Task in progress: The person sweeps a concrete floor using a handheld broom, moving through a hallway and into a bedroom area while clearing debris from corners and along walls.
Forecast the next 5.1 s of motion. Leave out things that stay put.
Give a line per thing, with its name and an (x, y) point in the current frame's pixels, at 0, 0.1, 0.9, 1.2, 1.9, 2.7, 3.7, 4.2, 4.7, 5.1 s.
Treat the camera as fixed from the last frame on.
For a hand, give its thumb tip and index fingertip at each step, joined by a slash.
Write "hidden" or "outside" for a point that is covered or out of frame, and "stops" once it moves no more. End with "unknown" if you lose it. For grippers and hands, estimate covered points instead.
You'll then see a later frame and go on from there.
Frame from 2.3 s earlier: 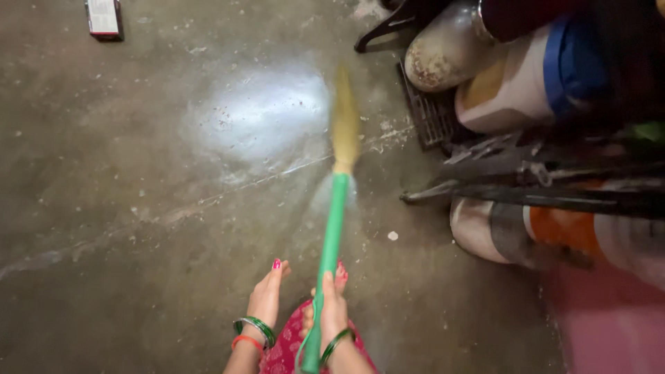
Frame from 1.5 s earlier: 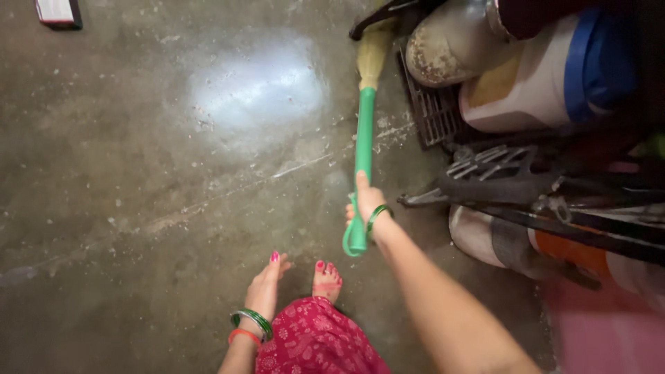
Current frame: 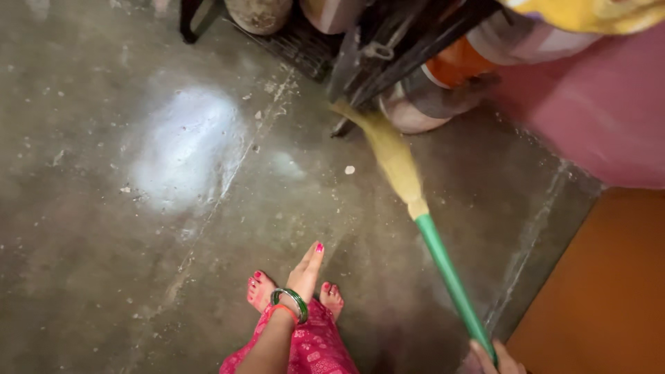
grass broom with green handle: (429, 231) (432, 222) (367, 266) (288, 265) (190, 269) outside outside outside (134, 254) (38, 239)
left hand: (318, 249)/(313, 245) (321, 251)/(315, 246) (318, 276)/(308, 269) (258, 292)/(247, 285) (129, 314)/(136, 306) (61, 370)/(84, 358) (64, 336)/(104, 317) (54, 321)/(87, 327) (72, 320)/(97, 349) (84, 325)/(112, 334)
right hand: (464, 326)/(478, 329) (465, 320)/(477, 325) (412, 345)/(419, 358) (335, 343)/(345, 354) (248, 341)/(257, 350) (51, 327)/(88, 339) outside/(31, 278) (24, 174)/(59, 147) (120, 162)/(116, 138) (61, 174)/(70, 142)

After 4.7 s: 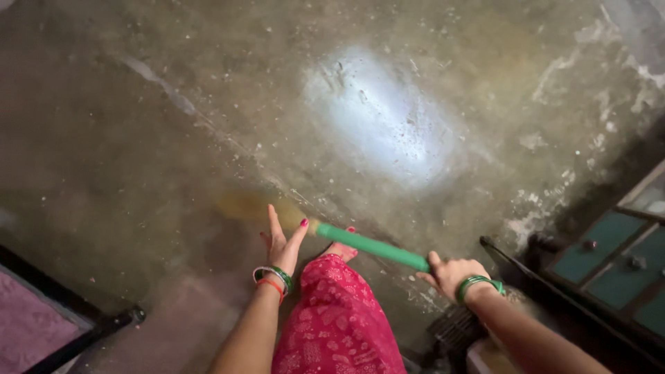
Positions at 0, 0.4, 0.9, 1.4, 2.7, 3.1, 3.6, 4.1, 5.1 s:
grass broom with green handle: (338, 235) (366, 161) (290, 278) (298, 141) (245, 115) (153, 235) (222, 84) (217, 158) (284, 112)
left hand: (305, 222)/(268, 206) (295, 215)/(273, 204) (276, 221)/(258, 215) (254, 232)/(237, 224) (140, 244)/(134, 229) (135, 240)/(132, 230) (175, 189)/(170, 183) (202, 161)/(195, 156) (192, 161)/(188, 157)
right hand: (421, 274)/(437, 262) (420, 222)/(441, 224) (338, 293)/(356, 274) (335, 210)/(355, 217) (265, 196)/(288, 214) (200, 271)/(234, 262) (252, 153)/(272, 172) (271, 216)/(296, 215) (314, 183)/(336, 194)

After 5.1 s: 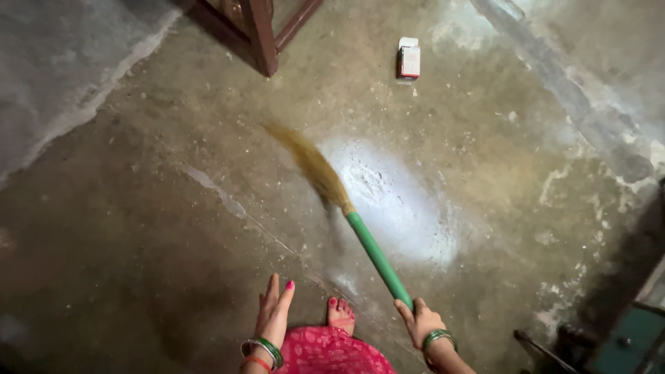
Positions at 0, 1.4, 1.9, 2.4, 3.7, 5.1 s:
grass broom with green handle: (359, 226) outside outside hidden hidden hidden
left hand: (291, 284)/(274, 274) outside outside unknown
right hand: (398, 299)/(413, 306) outside outside unknown

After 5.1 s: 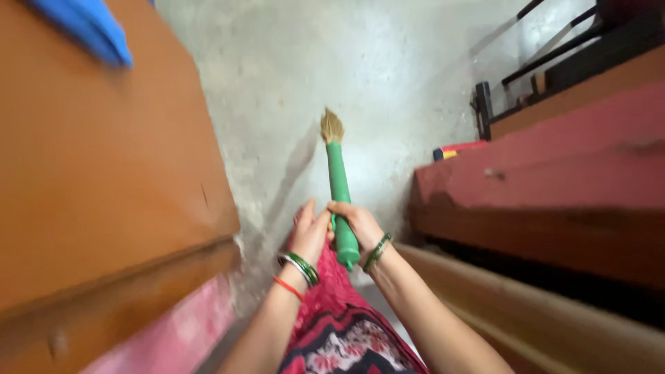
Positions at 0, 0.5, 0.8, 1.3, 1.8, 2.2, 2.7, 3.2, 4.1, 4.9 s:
grass broom with green handle: (337, 175) (367, 19) outside outside outside outside outside outside outside outside
left hand: (329, 210)/(316, 197) (350, 73)/(339, 74) outside outside outside outside outside outside outside outside
right hand: (331, 201)/(327, 216) (358, 45)/(353, 59) outside outside outside outside outside outside outside outside

